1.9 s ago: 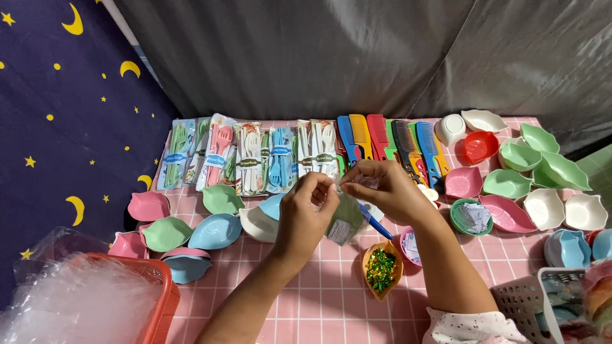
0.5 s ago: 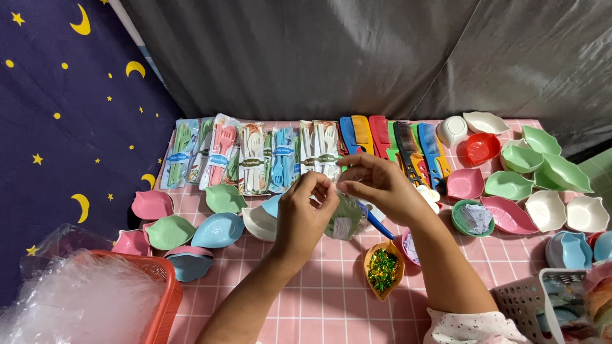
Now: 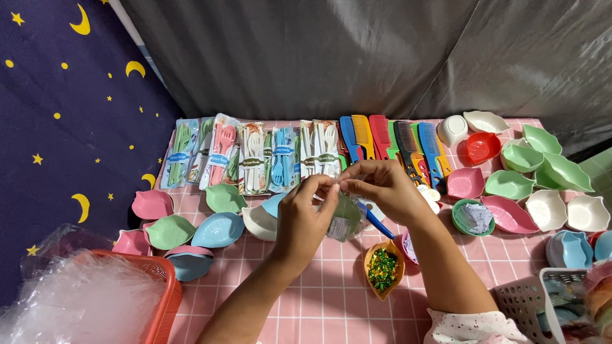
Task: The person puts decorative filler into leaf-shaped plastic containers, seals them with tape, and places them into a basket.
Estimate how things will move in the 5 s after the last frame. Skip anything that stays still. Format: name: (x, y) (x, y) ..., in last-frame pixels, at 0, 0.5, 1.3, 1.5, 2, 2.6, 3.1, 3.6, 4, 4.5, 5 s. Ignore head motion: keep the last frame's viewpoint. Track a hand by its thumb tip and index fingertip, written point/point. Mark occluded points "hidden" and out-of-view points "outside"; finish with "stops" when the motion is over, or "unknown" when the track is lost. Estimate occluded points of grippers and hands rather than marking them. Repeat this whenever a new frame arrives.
green leaf-shaped dish in a clear bag: (344, 216) (342, 216) (335, 219) (334, 219) (339, 217) (337, 223) (335, 227) (334, 214) (338, 208) (336, 212) (339, 207)

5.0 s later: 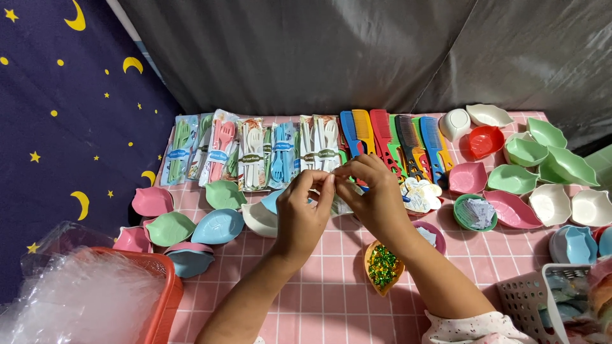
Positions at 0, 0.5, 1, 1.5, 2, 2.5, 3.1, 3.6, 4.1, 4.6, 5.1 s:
green leaf-shaped dish in a clear bag: (338, 203) (338, 203) (331, 211) (338, 208) (333, 183) (333, 220) (336, 231) (331, 229) (323, 232) (329, 239) (348, 261)
left hand: (330, 179)/(331, 179) (324, 176)/(337, 167) (340, 180)/(351, 176) (335, 188)/(339, 180) (302, 155)/(309, 155) (298, 196)/(303, 193) (307, 206)/(311, 204) (300, 205)/(305, 204) (294, 206)/(300, 209) (306, 210)/(312, 215) (370, 267)/(372, 263)
right hand: (335, 180)/(333, 176) (333, 175)/(338, 173) (340, 172)/(341, 177) (336, 175)/(339, 175) (348, 190)/(365, 156) (338, 250)/(352, 210) (345, 258)/(357, 225) (362, 261)/(358, 220) (393, 258)/(389, 249) (383, 260)/(394, 261) (399, 261)/(404, 257)

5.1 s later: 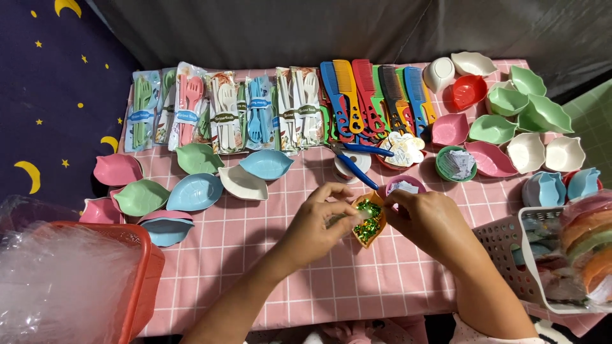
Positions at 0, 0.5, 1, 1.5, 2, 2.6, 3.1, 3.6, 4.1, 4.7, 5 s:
green leaf-shaped dish in a clear bag: (335, 218) (324, 190) (327, 170) (336, 168) (348, 177) (346, 172) (351, 165) (354, 163) (356, 164) (350, 179) (349, 174)
green metallic twist tie: hidden (363, 175) (358, 151) (359, 143) (348, 151) (349, 149) (350, 142) (351, 141) (350, 145) (350, 148) hidden
left hand: (357, 222)/(359, 218) (352, 179)/(353, 180) (342, 149)/(348, 157) (343, 149)/(346, 151) (335, 152)/(341, 146) (342, 149)/(347, 140) (346, 147)/(345, 139) (345, 148)/(345, 141) (345, 149)/(350, 139) (348, 161)/(350, 154) (342, 152)/(335, 151)
right hand: (384, 215)/(390, 211) (372, 178)/(371, 174) (366, 154)/(356, 153) (377, 141)/(375, 141) (356, 160)/(355, 158) (359, 153)/(355, 149) (353, 146)/(355, 143) (354, 151)/(358, 142) (352, 152)/(352, 136) (351, 166)/(350, 155) (353, 156)/(352, 152)

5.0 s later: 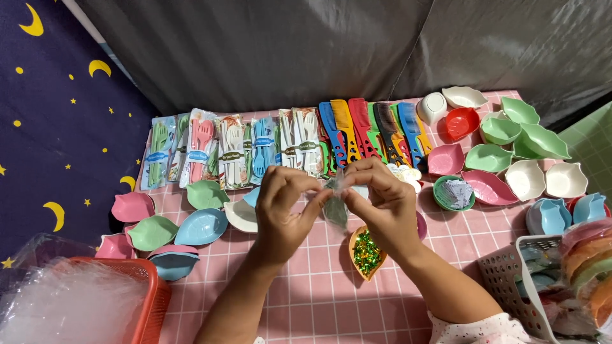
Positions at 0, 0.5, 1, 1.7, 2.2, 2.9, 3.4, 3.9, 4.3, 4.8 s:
green leaf-shaped dish in a clear bag: (336, 207) (334, 201) (334, 206) (335, 208) (323, 197) (336, 197) (325, 187) (324, 185) (363, 149) (348, 147)
green metallic twist tie: hidden hidden hidden (323, 180) (322, 167) (333, 171) (345, 153) (357, 133) (368, 118) (360, 104)
left hand: (328, 188)/(320, 187) (330, 186)/(329, 183) (335, 185)/(335, 179) (317, 180)/(321, 174) (315, 168)/(314, 157) (333, 177)/(329, 166) (315, 164)/(308, 162) (310, 163)/(309, 154) (346, 197)/(337, 162) (323, 171)/(318, 146)
right hand: (340, 191)/(338, 187) (343, 188)/(344, 181) (339, 189)/(339, 178) (344, 177)/(331, 183) (333, 177)/(324, 171) (341, 168)/(338, 166) (310, 206)/(326, 152) (311, 203)/(328, 150) (340, 169)/(375, 117) (360, 187)/(364, 111)

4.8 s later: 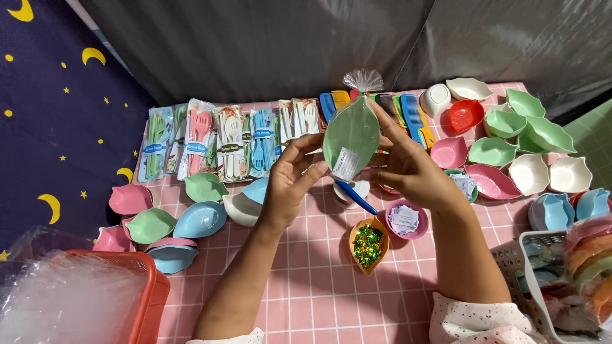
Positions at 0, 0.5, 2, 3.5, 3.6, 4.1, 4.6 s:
green leaf-shaped dish in a clear bag: (351, 139) (345, 136) (338, 150) (345, 151) (349, 154) (404, 194) outside
green metallic twist tie: (363, 94) (356, 94) (343, 126) hidden hidden hidden outside
left hand: (325, 163)/(319, 137) (317, 155)/(309, 150) (327, 163)/(321, 146) (333, 168)/(325, 146) (338, 174)/(331, 144) (378, 213)/(382, 177) (397, 248)/(404, 195)
right hand: (362, 180)/(368, 102) (353, 171)/(365, 101) (335, 150)/(337, 142) (346, 150)/(345, 147) (353, 149)/(349, 147) (407, 196)/(402, 191) outside

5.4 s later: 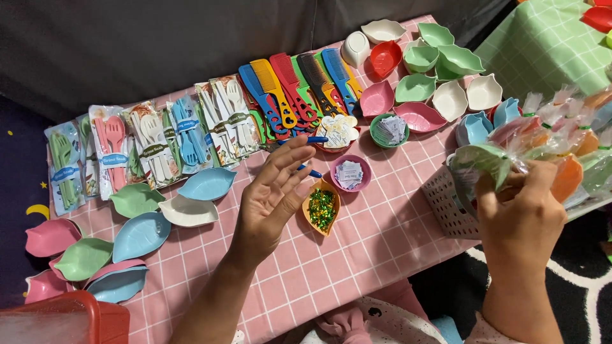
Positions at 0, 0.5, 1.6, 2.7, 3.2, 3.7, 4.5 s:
green leaf-shaped dish in a clear bag: (484, 167) (481, 169) (471, 176) (477, 176) stops
green metallic twist tie: (504, 169) (507, 148) (506, 163) (509, 168) stops
empty clear plastic bag: hidden hidden hidden hidden hidden (159, 332) (268, 242)
left hand: (305, 186)/(308, 151) (298, 185)/(304, 152) (300, 185)/(310, 164) outside outside outside (256, 198)/(258, 199)
right hand: (487, 174)/(521, 172) (493, 153)/(520, 167) (492, 166)/(510, 170) (496, 220)/(512, 201) (362, 187)/(368, 186) (363, 172)/(367, 171) (410, 64)/(417, 59)

